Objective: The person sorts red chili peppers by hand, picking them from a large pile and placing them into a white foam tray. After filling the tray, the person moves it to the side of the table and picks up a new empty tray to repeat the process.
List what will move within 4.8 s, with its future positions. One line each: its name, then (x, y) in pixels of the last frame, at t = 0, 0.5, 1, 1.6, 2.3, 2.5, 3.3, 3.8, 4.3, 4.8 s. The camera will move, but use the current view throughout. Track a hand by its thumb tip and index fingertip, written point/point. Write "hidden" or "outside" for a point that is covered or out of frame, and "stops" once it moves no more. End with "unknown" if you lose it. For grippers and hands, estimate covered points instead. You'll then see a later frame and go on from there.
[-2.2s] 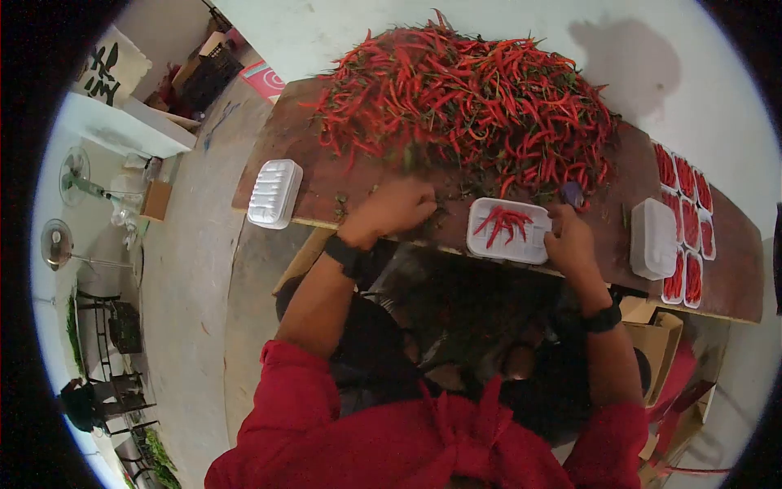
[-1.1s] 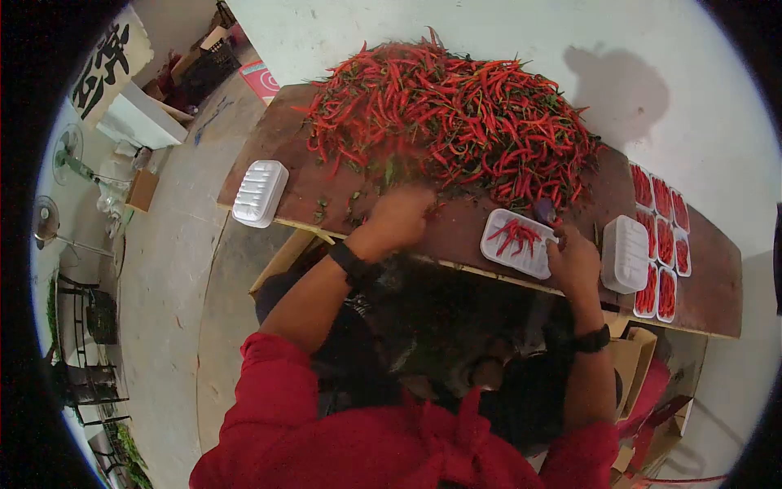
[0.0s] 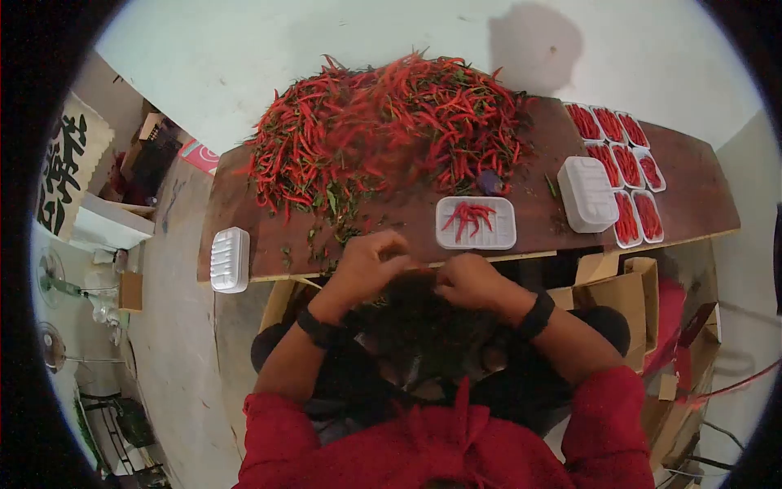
red chili pepper: (420, 268) (429, 264) (432, 265) (435, 264) (484, 208) (483, 210) (477, 211) (477, 211) (475, 211) (481, 210)
small red chili pepper: hidden hidden (380, 241) (380, 241) (380, 241) (380, 241) (380, 241) (381, 242) (383, 242) (405, 235)
left hand: (406, 262)/(402, 251) (416, 263)/(415, 252) (415, 269)/(421, 259) (422, 268)/(419, 255) (420, 269)/(416, 260) (420, 271)/(416, 262) (418, 274)/(416, 266) (402, 256)/(401, 245) (373, 243)/(371, 234) (407, 247)/(403, 240)
right hand: (440, 293)/(444, 284) (440, 274)/(441, 264) (436, 277)/(447, 270) (448, 271)/(450, 262) (497, 213)/(500, 209) (492, 214)/(496, 210) (483, 217)/(492, 217) (481, 219)/(491, 216) (475, 220)/(484, 218) (443, 263)/(445, 254)

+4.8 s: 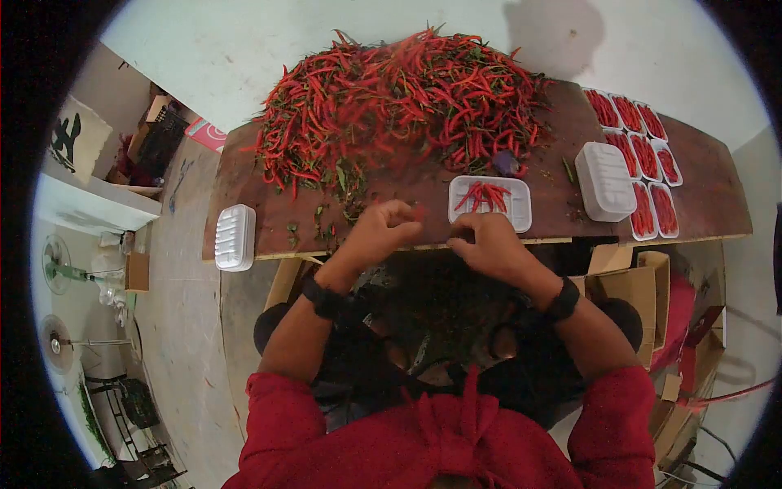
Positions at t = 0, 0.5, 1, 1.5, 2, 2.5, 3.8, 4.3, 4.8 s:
small red chili pepper: (417, 213) (451, 235) (351, 208) hidden hidden hidden hidden hidden hidden
red chili pepper: hidden hidden hidden hidden hidden hidden (429, 230) (441, 257) (439, 257)
handful of red chili peppers: hidden hidden hidden hidden hidden (328, 148) (376, 194) stops
left hand: (418, 226)/(414, 218) (446, 249)/(451, 241) (346, 224)/(344, 214) (326, 219)/(322, 204) (380, 256)/(379, 240) (354, 165)/(324, 135) (422, 224)/(419, 216) (438, 258)/(436, 249) (438, 240)/(438, 228)
right hand: (455, 244)/(458, 235) (463, 233)/(464, 227) (472, 221)/(470, 217) (467, 224)/(470, 220) (470, 225)/(473, 218) (478, 225)/(478, 220) (443, 240)/(442, 225) (451, 231)/(456, 223) (456, 233)/(459, 226)

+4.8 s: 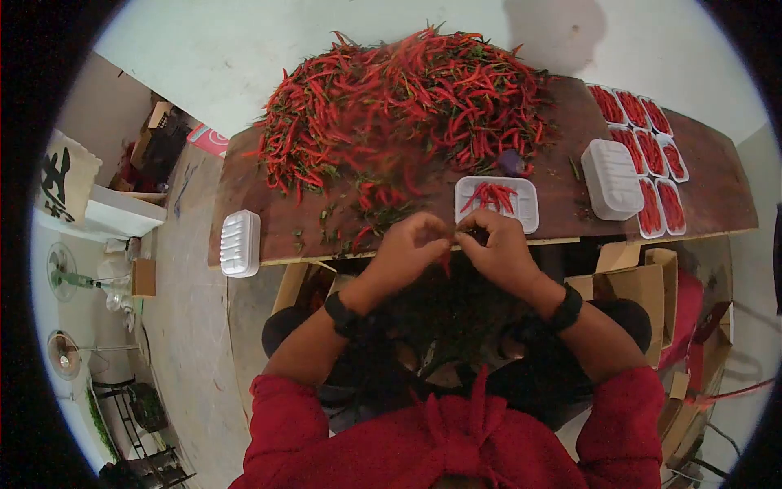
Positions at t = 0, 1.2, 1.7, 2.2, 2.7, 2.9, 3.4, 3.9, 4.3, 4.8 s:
red chili pepper: (446, 260) (476, 208) (486, 195) (488, 199) (488, 201) (486, 203) (483, 202) (483, 201) (481, 201) (465, 208)
left hand: (444, 243)/(444, 231) (468, 220)/(468, 209) (481, 188)/(474, 180) (481, 185)/(480, 180) (488, 188)/(480, 182) (480, 185)/(478, 182) (477, 190)/(477, 185) (481, 193)/(480, 185) (476, 189)/(476, 179) (355, 187)/(354, 175)
right hand: (462, 236)/(465, 228) (496, 269)/(496, 268) (482, 277)/(490, 268) (487, 275)/(494, 266) (485, 277)/(493, 266) (485, 277)/(491, 266) (509, 218)/(515, 208) (501, 202)/(508, 198) (504, 196)/(510, 190) (506, 217)/(513, 209)

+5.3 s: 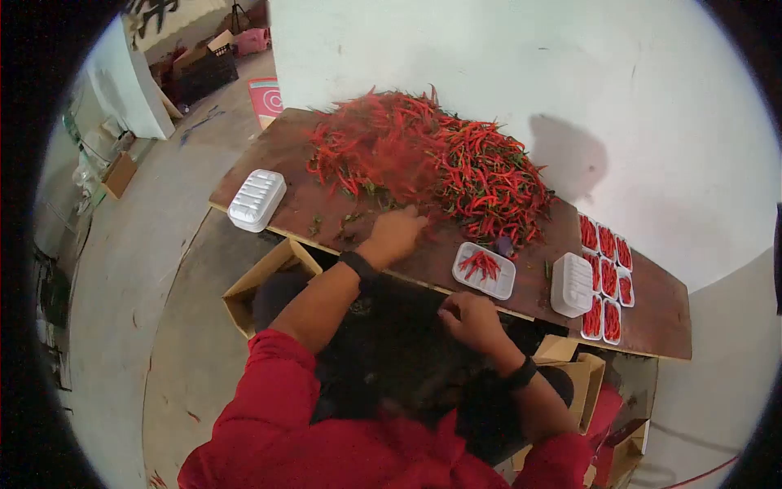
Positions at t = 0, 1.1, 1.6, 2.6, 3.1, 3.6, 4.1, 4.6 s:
red chili pepper: hidden (447, 265) (446, 276) (471, 280) (505, 264) (496, 261) stops
left hand: (413, 235)/(421, 225) (432, 273)/(435, 265) (433, 280)/(438, 272) (465, 275)/(462, 270) (449, 263)/(451, 250) (437, 260)/(439, 253) stops
right hand: (442, 314)/(446, 308) (451, 275)/(452, 263) (452, 284)/(450, 278) (473, 279)/(466, 279) (510, 271)/(512, 266) (500, 261)/(504, 258) (494, 259)/(496, 254) (496, 260)/(496, 254)

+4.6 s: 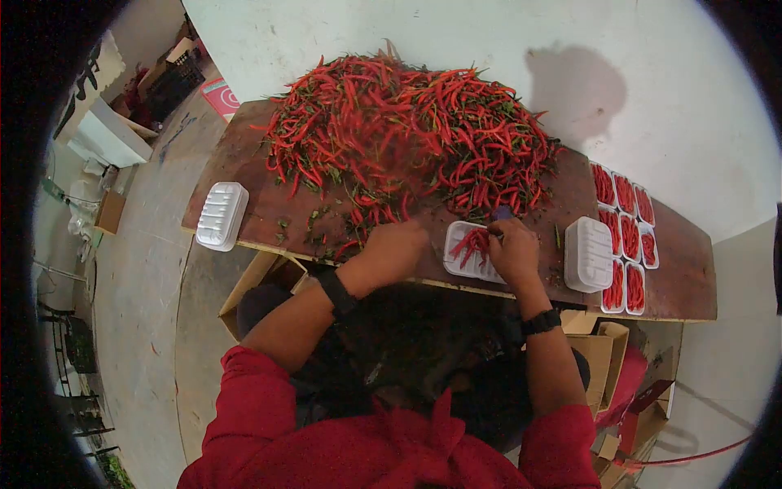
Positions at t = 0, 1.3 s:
left hand: (417, 252)/(418, 244) (391, 252)/(393, 240)

